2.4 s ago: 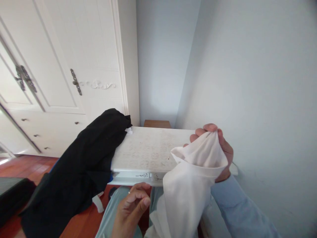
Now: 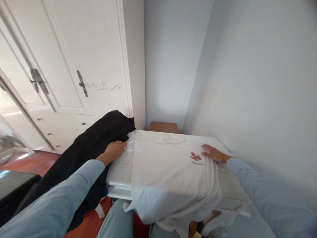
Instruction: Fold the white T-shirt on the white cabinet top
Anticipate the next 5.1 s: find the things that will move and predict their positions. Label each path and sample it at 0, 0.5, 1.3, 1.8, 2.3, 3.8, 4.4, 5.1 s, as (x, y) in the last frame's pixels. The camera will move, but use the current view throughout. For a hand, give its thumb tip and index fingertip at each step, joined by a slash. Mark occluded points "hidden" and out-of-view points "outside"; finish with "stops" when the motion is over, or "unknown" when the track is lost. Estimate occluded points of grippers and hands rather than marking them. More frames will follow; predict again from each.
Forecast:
white T-shirt with red leaf logo: (175, 177) (174, 178) (173, 175) (173, 176) (170, 175) (170, 176) (170, 176) (167, 178)
left hand: (121, 148)/(125, 147) (116, 138)/(119, 139) (133, 129)/(133, 130) (148, 148)/(148, 144) (147, 147)/(147, 143) (125, 145)/(124, 146) (118, 126)/(117, 126) (105, 120)/(105, 120)
right hand: (201, 153)/(200, 147) (202, 152)/(201, 146) (202, 152)/(201, 147) (202, 152)/(201, 147) (174, 146)/(175, 142) (177, 145)/(177, 141) (177, 145)/(177, 141) (171, 143)/(170, 139)

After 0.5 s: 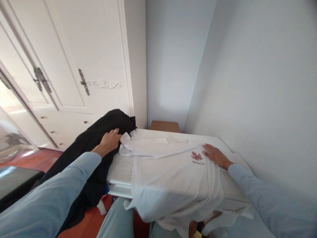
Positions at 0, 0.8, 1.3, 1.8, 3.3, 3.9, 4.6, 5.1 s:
white T-shirt with red leaf logo: (175, 177) (174, 174) (174, 175) (171, 174) (171, 175) stops
left hand: (117, 137)/(120, 138) (135, 128)/(134, 129) (149, 147)/(149, 143) (149, 146)/(148, 141) (127, 143)/(125, 144) (119, 125)/(118, 125) (107, 118)/(107, 118) (151, 145)/(150, 141)
right hand: (204, 152)/(203, 146) (204, 152)/(202, 147) (204, 151)/(203, 146) (176, 145)/(177, 141) (178, 144)/(179, 140) (178, 144)/(179, 140) (172, 142)/(172, 138) (181, 146)/(180, 139)

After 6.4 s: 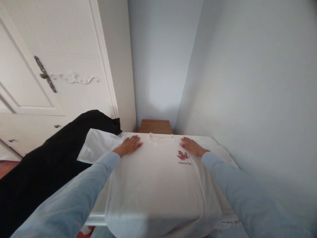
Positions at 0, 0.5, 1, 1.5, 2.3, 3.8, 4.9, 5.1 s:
white T-shirt with red leaf logo: (159, 186) (159, 185) (160, 186) (158, 190) (158, 195) (159, 209) (159, 190) (158, 188)
left hand: (141, 143)/(140, 139) (141, 141)/(139, 136) (144, 141)/(142, 136) (155, 202)/(157, 189) outside (84, 220)/(88, 219) (135, 157)/(132, 148) (134, 155)/(132, 147)
right hand: (181, 144)/(180, 139) (182, 142)/(181, 137) (180, 141)/(181, 135) (206, 189)/(196, 176) outside (237, 229)/(235, 224) (184, 156)/(184, 149) (183, 152)/(183, 146)

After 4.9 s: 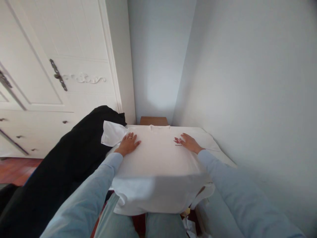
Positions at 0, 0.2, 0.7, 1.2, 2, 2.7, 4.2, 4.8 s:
left hand: (140, 142)/(136, 136) (139, 141)/(136, 135) (139, 138)/(137, 133) (110, 128)/(108, 126) (125, 115)/(126, 111) (129, 140)/(130, 135) (126, 141)/(129, 141) (127, 139)/(132, 138)
right hand: (179, 140)/(179, 136) (178, 138)/(178, 134) (179, 136)/(179, 132) (178, 137)/(177, 134) (180, 137)/(179, 134) (180, 138)/(178, 135) (132, 125)/(133, 125) (138, 147)/(133, 145)

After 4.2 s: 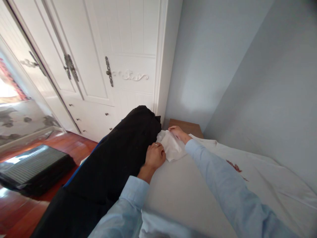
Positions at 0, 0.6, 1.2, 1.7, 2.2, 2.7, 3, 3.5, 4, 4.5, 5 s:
white T-shirt with red leaf logo: (198, 193) (201, 195) (203, 200) (202, 200) (199, 196) (200, 195) (201, 196) (201, 196) (201, 199) (203, 203) (203, 203)
left hand: (162, 152)/(164, 152) (163, 150)/(167, 148) (164, 150)/(167, 149) (164, 151)/(165, 149) (164, 151)/(166, 151) (167, 152)/(169, 149) (167, 152)/(168, 149) (170, 153)/(170, 149) (171, 155)/(171, 149) (173, 158)/(171, 149) (168, 151)/(169, 148)
right hand: (167, 130)/(168, 131) (175, 164)/(169, 159) (184, 159)/(177, 160) (168, 133)/(169, 130) unknown

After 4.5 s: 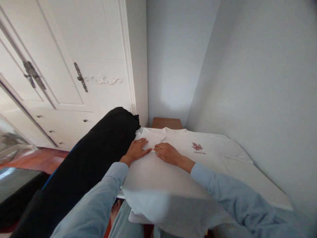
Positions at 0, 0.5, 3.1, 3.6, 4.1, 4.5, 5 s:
white T-shirt with red leaf logo: (175, 178) (175, 179) (177, 174) (178, 174) (180, 175) stops
left hand: (150, 149)/(149, 142) (145, 144)/(148, 141) (171, 144)/(168, 137) stops
right hand: (158, 154)/(153, 151) (155, 152)/(154, 154) (230, 145)/(234, 149) unknown

